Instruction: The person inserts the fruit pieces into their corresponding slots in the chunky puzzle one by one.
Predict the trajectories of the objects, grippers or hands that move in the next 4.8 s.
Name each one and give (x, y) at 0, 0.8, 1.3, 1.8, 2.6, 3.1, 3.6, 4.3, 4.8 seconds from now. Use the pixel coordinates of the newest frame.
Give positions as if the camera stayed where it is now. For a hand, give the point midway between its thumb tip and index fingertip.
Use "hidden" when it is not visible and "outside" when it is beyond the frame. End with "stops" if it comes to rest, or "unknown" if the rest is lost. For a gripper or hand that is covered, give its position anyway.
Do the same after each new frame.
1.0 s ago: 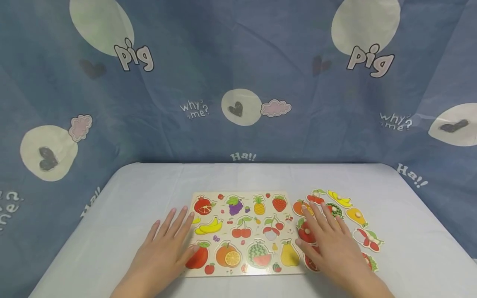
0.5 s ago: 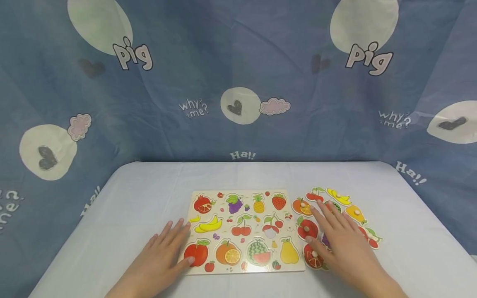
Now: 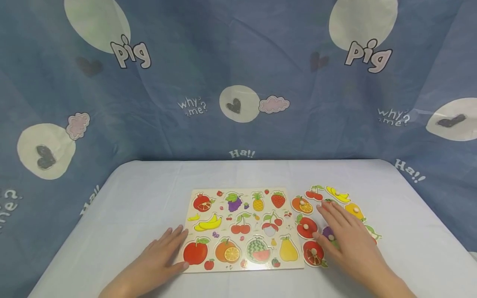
right hand: (307, 221) (310, 222) (311, 230) (308, 240) (302, 252) (302, 254) (303, 254) (304, 255) (300, 250)

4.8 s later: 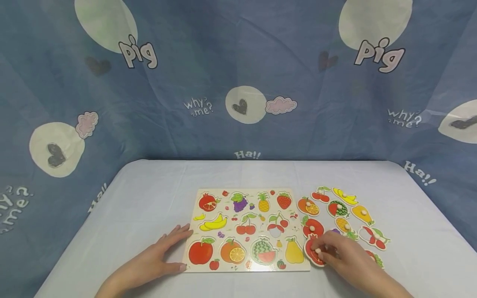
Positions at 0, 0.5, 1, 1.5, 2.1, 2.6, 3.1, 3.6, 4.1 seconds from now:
red pomegranate puzzle piece: (316, 250) (309, 245) (301, 238) (290, 230) (278, 222) (268, 216) (257, 213) (249, 211) (239, 208)
right hand: (306, 252) (300, 246) (293, 239) (282, 232) (270, 223) (261, 218) (251, 215) (243, 212) (232, 208)

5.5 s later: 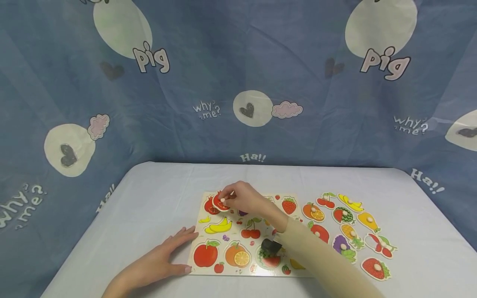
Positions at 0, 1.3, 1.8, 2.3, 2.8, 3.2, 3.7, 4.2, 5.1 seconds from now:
red pomegranate puzzle piece: (221, 202) (212, 205) stops
right hand: (215, 201) (204, 204) (204, 205) (206, 204) (210, 204) (214, 205) (221, 209) (233, 214) (257, 219)

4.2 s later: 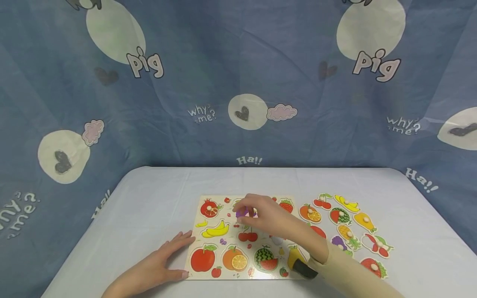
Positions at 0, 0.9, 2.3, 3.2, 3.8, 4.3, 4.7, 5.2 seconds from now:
right hand: (229, 217) (254, 221) (301, 240) (323, 243) (327, 248) stops

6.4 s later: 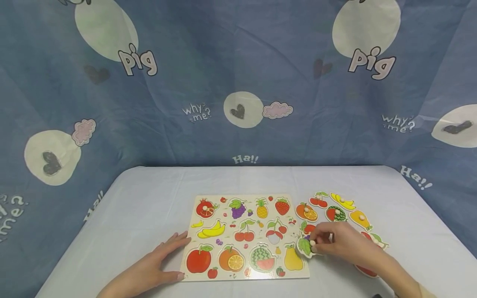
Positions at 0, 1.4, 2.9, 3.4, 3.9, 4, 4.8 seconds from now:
purple grapes puzzle piece: (309, 245) (276, 231) (249, 212) (243, 209) (238, 209) stops
right hand: (304, 245) (270, 233) (242, 211) (237, 209) (231, 208) stops

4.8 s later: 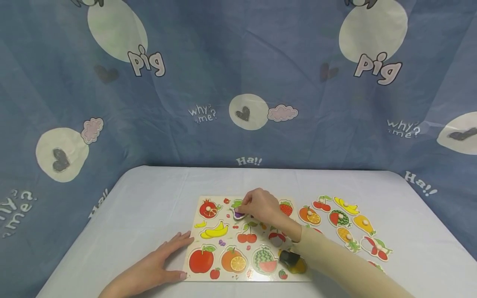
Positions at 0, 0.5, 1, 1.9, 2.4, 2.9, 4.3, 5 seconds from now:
right hand: (233, 209) (233, 210) (235, 210) (239, 207) (250, 208) (261, 211) (309, 225) (331, 235)

